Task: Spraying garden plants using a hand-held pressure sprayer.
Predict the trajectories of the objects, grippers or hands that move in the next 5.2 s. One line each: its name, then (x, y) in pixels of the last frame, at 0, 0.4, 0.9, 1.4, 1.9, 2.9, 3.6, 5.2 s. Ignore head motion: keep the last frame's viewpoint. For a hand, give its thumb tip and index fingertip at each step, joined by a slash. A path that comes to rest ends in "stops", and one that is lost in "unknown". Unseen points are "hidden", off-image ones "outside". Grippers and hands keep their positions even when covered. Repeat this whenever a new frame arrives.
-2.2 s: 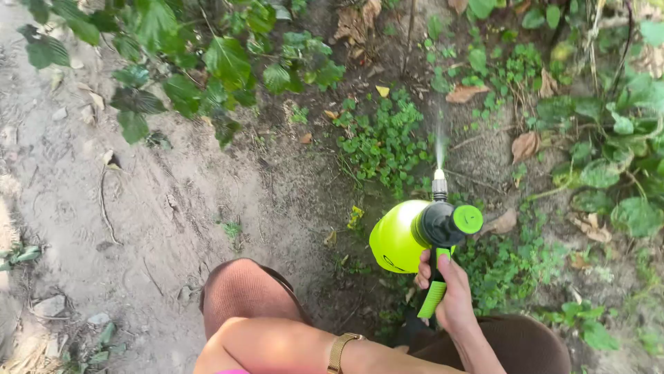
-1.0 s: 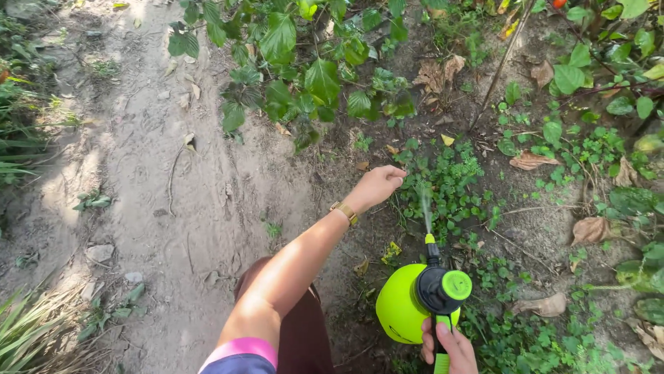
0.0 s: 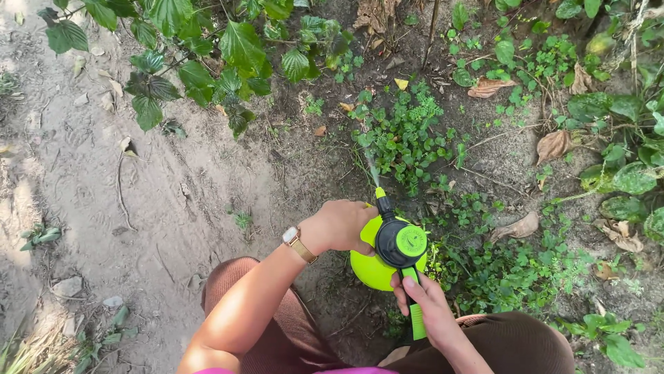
lime-green hand pressure sprayer: (390, 251) (405, 243) (405, 255) (426, 253) (409, 249) (436, 258) (418, 243) hidden
left hand: (368, 253)/(366, 220) (374, 257)/(392, 208) (377, 255)/(389, 211) (381, 257)/(395, 212) (377, 252)/(389, 208) (380, 256)/(386, 221) (373, 228)/(375, 200) (400, 46)/(382, 36)
right hand: (407, 280)/(393, 283) (417, 273)/(402, 275) (421, 270)/(406, 276) (438, 271)/(421, 272) (419, 276)/(404, 279) (450, 275)/(432, 277) (424, 277)/(409, 284) unknown

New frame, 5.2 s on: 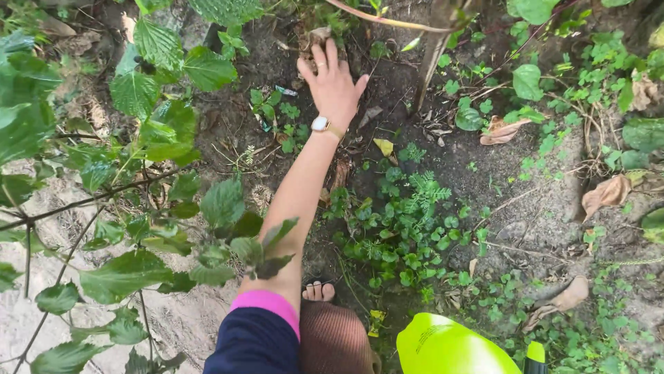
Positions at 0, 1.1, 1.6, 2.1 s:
left hand: (367, 76)/(338, 65) (371, 96)/(359, 70) (492, 222)/(491, 216) (465, 244)/(466, 239)

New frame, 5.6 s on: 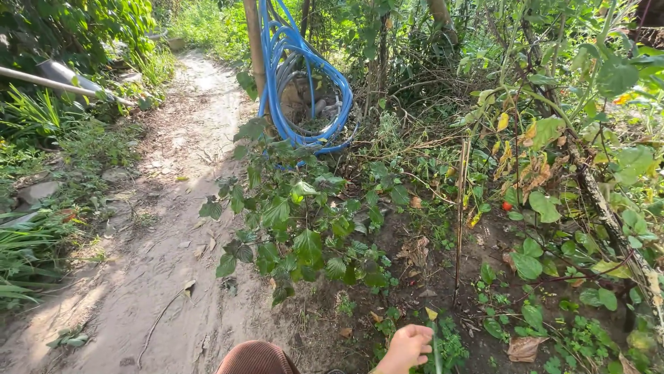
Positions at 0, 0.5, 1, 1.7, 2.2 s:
left hand: (427, 336)/(431, 335) (443, 347)/(448, 343) (429, 347)/(436, 339) (444, 373)/(450, 369) outside

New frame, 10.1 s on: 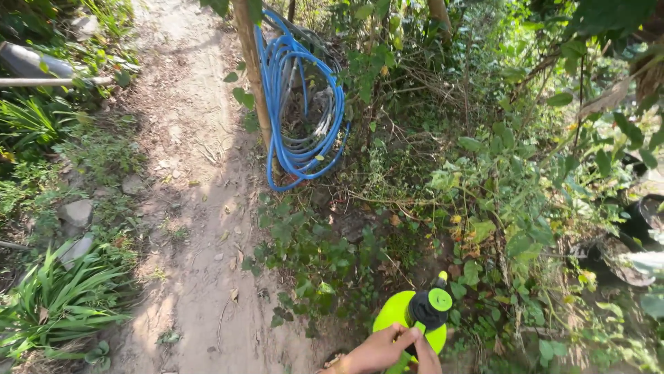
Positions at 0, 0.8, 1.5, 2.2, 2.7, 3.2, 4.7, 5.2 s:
lime-green hand pressure sprayer: (415, 320) (352, 302) (357, 321) (332, 291) (344, 299) (342, 310) (325, 310) (323, 317)
left hand: (415, 336)/(405, 340) (358, 321)/(356, 329) (366, 329)/(361, 348) (332, 294)/(340, 311) (347, 300)/(348, 323) (347, 308)/(347, 330) (342, 306)/(348, 321) (342, 312)/(347, 330)
right hand: (418, 336)/(407, 333) (415, 259)/(399, 257) (421, 241)/(411, 237) (366, 277)/(355, 282) (352, 305)/(349, 309) (353, 315)/(350, 318) (361, 296)/(350, 300) (357, 301)/(347, 312)

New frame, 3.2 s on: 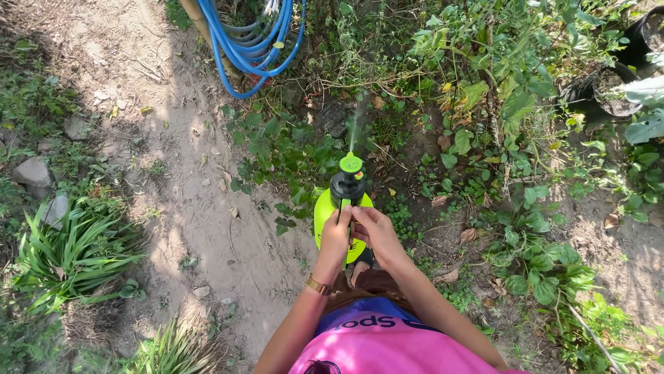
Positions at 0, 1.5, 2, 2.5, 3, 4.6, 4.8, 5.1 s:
lime-green hand pressure sprayer: (342, 209) (325, 212) (325, 220) (323, 225) (313, 222) (325, 226) (321, 223) (325, 229)
left hand: (346, 206)/(351, 226) (341, 206)/(350, 217) (342, 213)/(350, 226) (336, 213)/(346, 222) (324, 209)/(337, 217) (338, 217)/(350, 227) (335, 213)/(346, 222) (337, 219)/(345, 232)
right hand: (354, 210)/(351, 213) (359, 190)/(348, 196) (356, 197)/(347, 210) (351, 188)/(347, 199) (337, 187)/(331, 196) (355, 184)/(348, 191) (352, 174)/(345, 183) (354, 186)/(347, 194)

